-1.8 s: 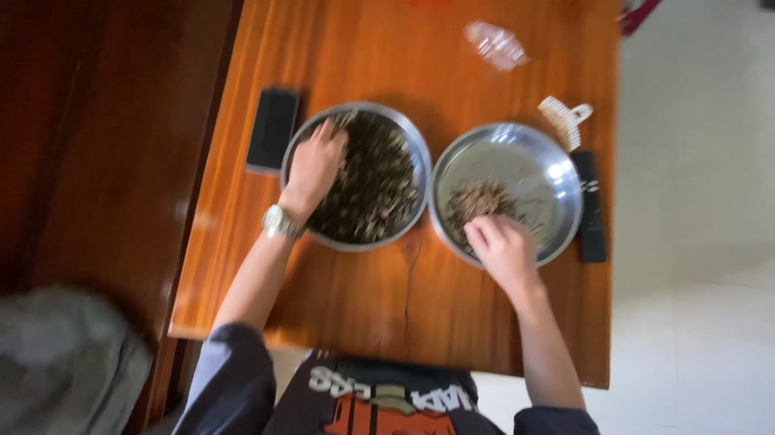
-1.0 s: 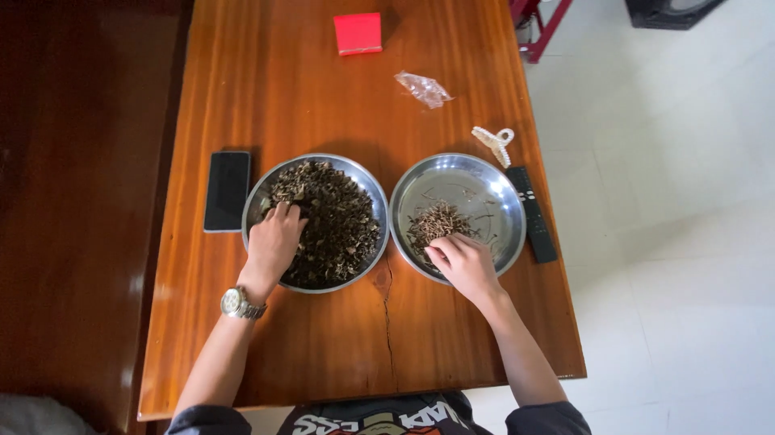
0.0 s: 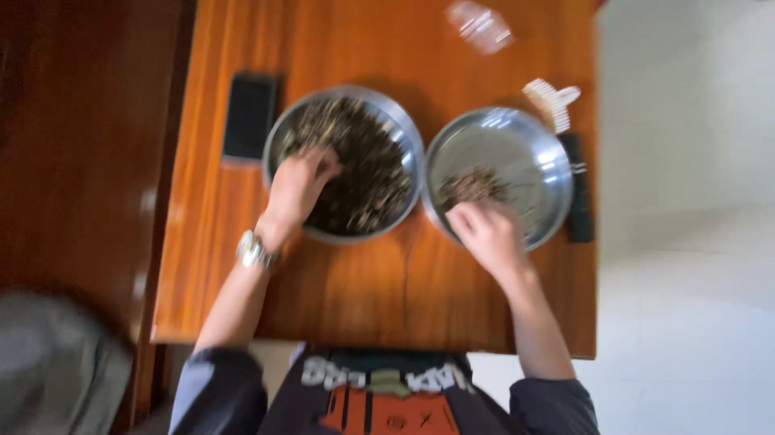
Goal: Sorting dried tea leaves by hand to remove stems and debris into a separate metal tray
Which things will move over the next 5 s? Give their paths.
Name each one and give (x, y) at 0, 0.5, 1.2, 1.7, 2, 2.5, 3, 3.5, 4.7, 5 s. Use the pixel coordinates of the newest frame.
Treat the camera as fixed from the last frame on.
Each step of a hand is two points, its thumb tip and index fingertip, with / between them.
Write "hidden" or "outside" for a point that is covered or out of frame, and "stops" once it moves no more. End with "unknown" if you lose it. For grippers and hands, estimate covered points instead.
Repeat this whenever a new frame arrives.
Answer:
left hand: (338, 170)/(331, 164) (322, 158)/(321, 157) (331, 179)/(326, 172) (331, 174)/(328, 171) (330, 167)/(324, 172) (332, 164)/(328, 172) (345, 167)/(337, 168) (251, 134)/(232, 110) (275, 115)/(221, 88) (276, 115)/(206, 89)
right hand: (451, 208)/(455, 214) (454, 211)/(460, 217) (453, 211)/(456, 215) (457, 212)/(460, 215) (455, 213)/(459, 217) (454, 214)/(457, 217) (449, 213)/(452, 218) (455, 211)/(460, 219) (460, 214)/(465, 223) (466, 218)/(471, 227)

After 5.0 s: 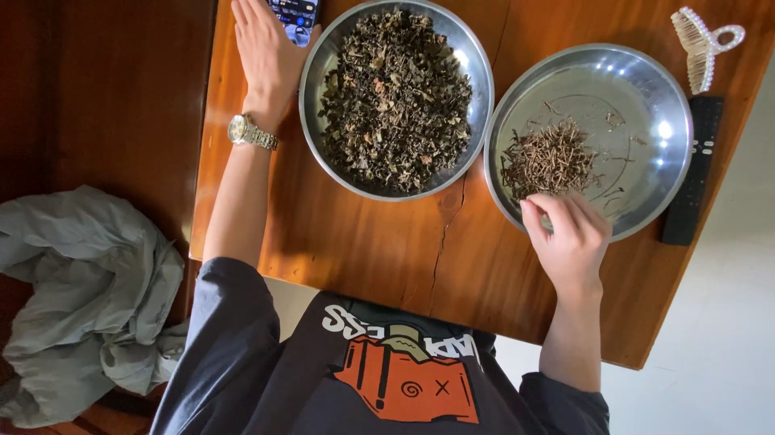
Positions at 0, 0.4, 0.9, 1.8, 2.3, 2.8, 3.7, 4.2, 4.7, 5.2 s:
left hand: (325, 24)/outside (320, 39)/outside (288, 111)/(268, 72) (358, 106)/(360, 110) (372, 100)/(369, 103) (364, 103)/(371, 107) (397, 122)/(392, 106) (389, 119)/(384, 116) (402, 138)/(396, 113) (399, 131)/(396, 112)
right hand: (532, 192)/(535, 206) (530, 194)/(535, 206) (522, 194)/(528, 204) (511, 201)/(520, 201) (511, 200)/(518, 202) (518, 199)/(521, 206) (669, 203)/(713, 184) (668, 194)/(700, 171) stops

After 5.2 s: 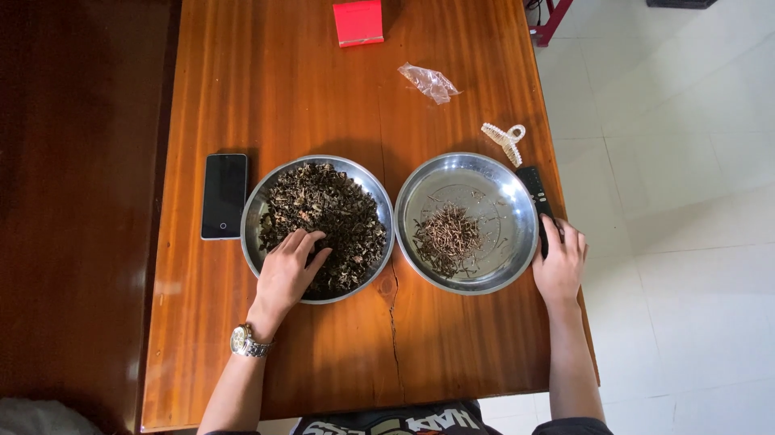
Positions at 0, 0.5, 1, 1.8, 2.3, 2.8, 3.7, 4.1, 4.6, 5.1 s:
left hand: (329, 249)/(323, 236) (328, 248)/(323, 237) (328, 249)/(322, 238) (327, 248)/(322, 238) (327, 248)/(322, 238) (328, 250)/(323, 238) (317, 245)/(319, 238) (310, 246)/(315, 239) (311, 248)/(313, 240) (320, 246)/(312, 239)
right hand: (537, 235)/(543, 218) (537, 236)/(542, 218) (538, 237)/(543, 218) (542, 239)/(538, 221) (543, 236)/(539, 219) (544, 238)/(539, 213) (461, 226)/(461, 216) (343, 215)/(345, 209) (320, 197)/(320, 192) (318, 221)/(320, 221)

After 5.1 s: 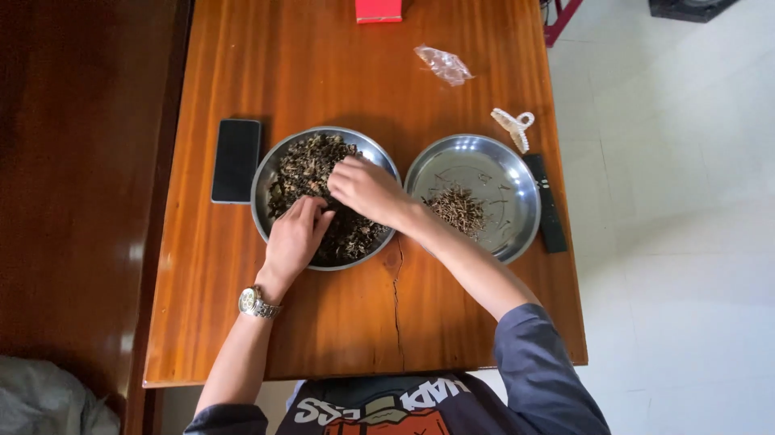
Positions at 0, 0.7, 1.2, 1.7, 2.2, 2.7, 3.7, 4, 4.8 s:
left hand: (332, 213)/(324, 206) (343, 225)/(334, 205) (339, 221)/(334, 206) (338, 220)/(333, 206) (339, 219)/(334, 204) (338, 218)/(333, 205) (330, 214)/(328, 205) (325, 211)/(326, 206) (342, 222)/(325, 206)
right hand: (331, 189)/(332, 190) (429, 206)/(429, 203) (560, 208)/(564, 194) (545, 227)/(546, 205) (544, 224)/(544, 199) (540, 220)/(547, 195) (421, 195)/(420, 192) (354, 210)/(337, 183) (340, 197)/(330, 176)

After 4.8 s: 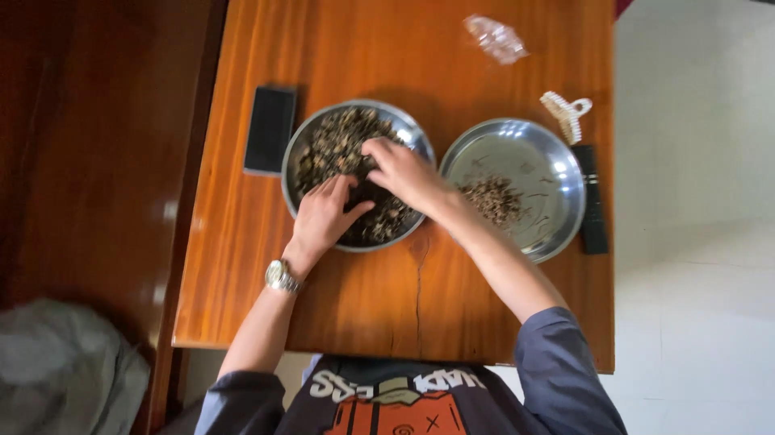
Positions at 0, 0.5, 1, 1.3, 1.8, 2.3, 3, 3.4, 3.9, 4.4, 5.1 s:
left hand: (370, 201)/(354, 184) (372, 213)/(358, 181) (364, 203)/(354, 176) (355, 195)/(355, 183) (361, 193)/(349, 192) (365, 198)/(348, 197) (359, 193)/(350, 198) (360, 191)/(355, 193) (362, 190)/(358, 189) (362, 193)/(360, 183) (367, 199)/(352, 188)
right hand: (370, 175)/(361, 152) (383, 202)/(370, 164) (373, 187)/(361, 176) (380, 184)/(358, 168) (400, 155)/(395, 137) (377, 155)/(374, 144) (368, 155)/(370, 150) (374, 159)/(375, 155) (382, 158)/(379, 156) (387, 152)/(386, 155) (384, 193)/(384, 175)

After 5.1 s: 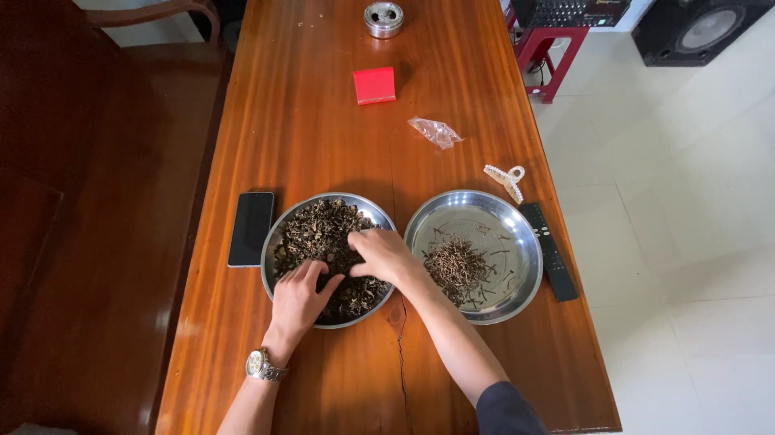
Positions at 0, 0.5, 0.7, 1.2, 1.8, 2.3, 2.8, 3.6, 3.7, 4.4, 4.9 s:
left hand: (339, 277)/(324, 269) (342, 287)/(328, 266) (340, 284)/(330, 268) (336, 280)/(330, 271) (333, 275)/(330, 272) (332, 273)/(328, 273) (333, 274)/(330, 273) (331, 275)/(326, 276) (330, 274)/(325, 277) (313, 255)/(305, 252) (306, 254)/(307, 244)
right hand: (356, 270)/(355, 253) (358, 265)/(350, 256) (356, 261)/(352, 258) (351, 274)/(339, 253) (352, 271)/(341, 249) (349, 267)/(344, 261) (346, 262)/(333, 245) (343, 255)/(332, 254) (341, 253)/(333, 249) (343, 251)/(347, 250) (343, 253)/(345, 253)

